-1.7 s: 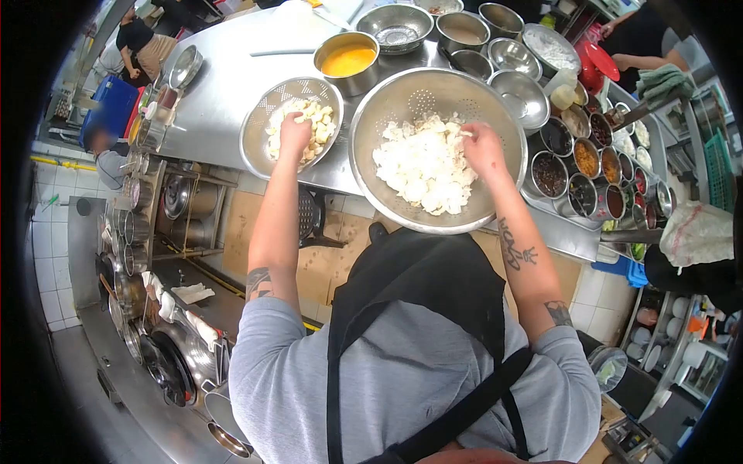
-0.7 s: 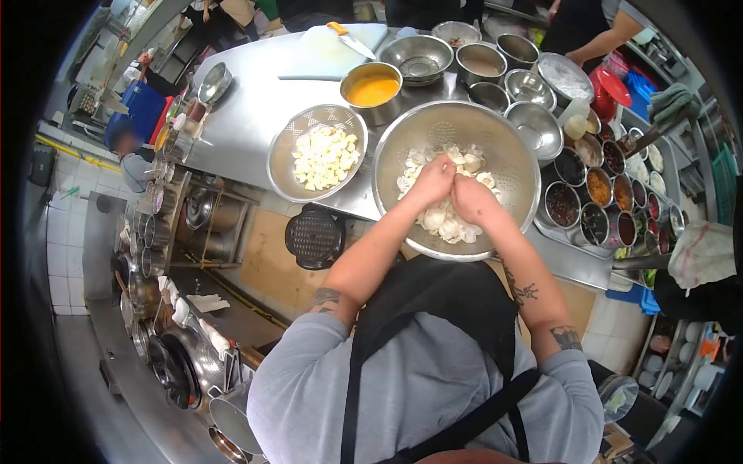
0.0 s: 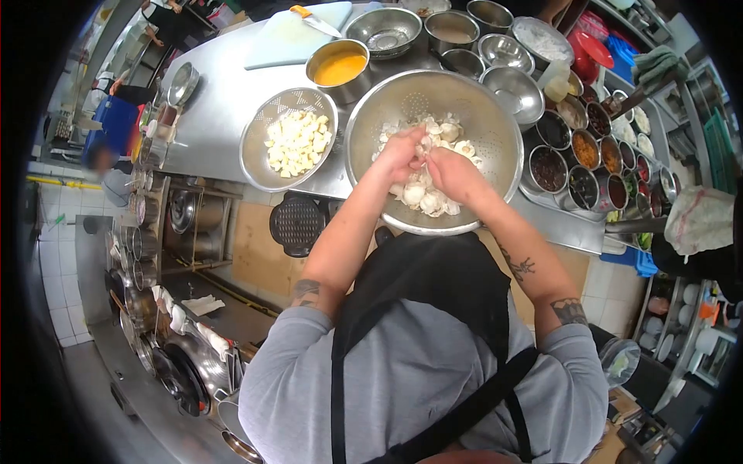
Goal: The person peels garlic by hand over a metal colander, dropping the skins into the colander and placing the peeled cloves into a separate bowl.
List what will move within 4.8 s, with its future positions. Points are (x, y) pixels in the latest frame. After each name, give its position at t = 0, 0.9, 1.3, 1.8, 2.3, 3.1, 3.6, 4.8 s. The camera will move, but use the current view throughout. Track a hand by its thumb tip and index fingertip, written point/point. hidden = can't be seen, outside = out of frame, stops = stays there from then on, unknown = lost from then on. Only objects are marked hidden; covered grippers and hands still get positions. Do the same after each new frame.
left hand: (424, 131)/(429, 136) (427, 133)/(434, 137) (427, 138)/(435, 138) (422, 127)/(438, 133) (425, 143)/(433, 139) (434, 156)/(431, 142) (427, 151)/(434, 142) (422, 138)/(431, 141)
right hand: (429, 167)/(434, 162) (440, 141)/(438, 143) (433, 142)/(436, 141) (441, 133)/(438, 133) (443, 144)/(444, 139) (437, 163)/(446, 158) (449, 154)/(453, 151) (434, 157)/(434, 148)

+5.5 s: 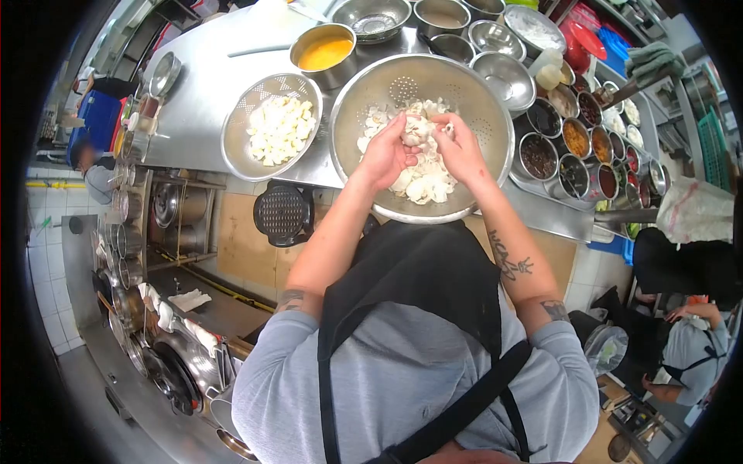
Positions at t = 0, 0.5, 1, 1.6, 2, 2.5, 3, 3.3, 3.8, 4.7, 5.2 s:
white garlic bulb: (416, 131) (421, 129) (423, 137) (415, 140) (415, 140) (415, 141) (424, 148) (421, 148) (431, 126) (417, 138) (414, 137)
left hand: (402, 114)/(418, 122) (409, 112)/(414, 116) (415, 120)/(425, 123) (412, 137)/(412, 132) (418, 140)/(421, 137) (418, 132)/(420, 132) (409, 130)/(419, 130) (414, 133)/(421, 137) (399, 143)/(405, 139) (417, 140)/(420, 137) (406, 130)/(421, 133)
right hand: (433, 135)/(434, 122) (425, 125)/(425, 124) (429, 127)/(427, 132) (422, 147)/(426, 142) (419, 152)/(419, 125) (423, 139)/(419, 132) (430, 135)/(431, 140) (421, 143)/(419, 143) (436, 110)/(427, 110) (426, 133)/(420, 140) (419, 135)/(417, 136)

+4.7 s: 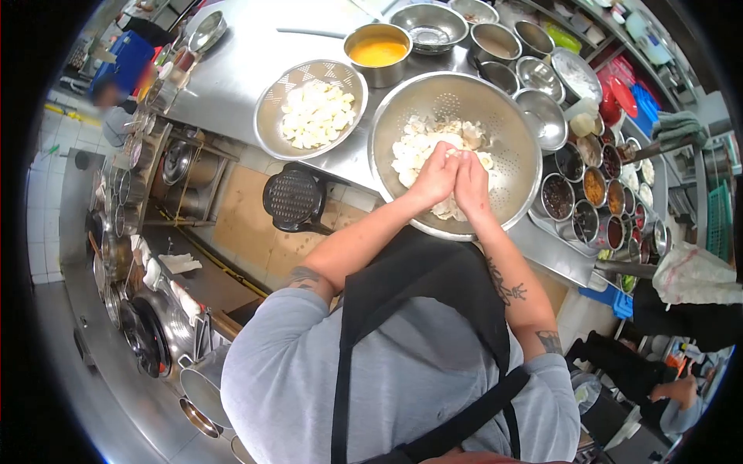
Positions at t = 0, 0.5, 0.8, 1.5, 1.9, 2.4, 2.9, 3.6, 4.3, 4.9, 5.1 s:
white garlic bulb: (455, 155) (454, 154) (457, 158) (456, 155) (459, 159) (452, 160) (455, 157) (446, 165) (452, 172) (450, 166) (453, 165)
left hand: (453, 157)/(457, 154) (448, 146)/(461, 151) (451, 152)/(458, 155) (445, 140)/(454, 153) (455, 147)/(460, 156) (449, 155)/(457, 152) (455, 152)/(457, 147) (444, 151)/(449, 147) (454, 174)/(453, 166) (448, 157)/(445, 162) (457, 156)/(450, 162)
right hand: (466, 153)/(458, 158) (460, 153)/(457, 153) (462, 159)/(462, 158) (452, 160)/(456, 155) (466, 151)/(459, 162) (456, 154)/(453, 157) (458, 155)/(453, 161) (446, 173)/(444, 167) (457, 174)/(453, 178) (461, 167)/(461, 171) (457, 170)/(453, 174)

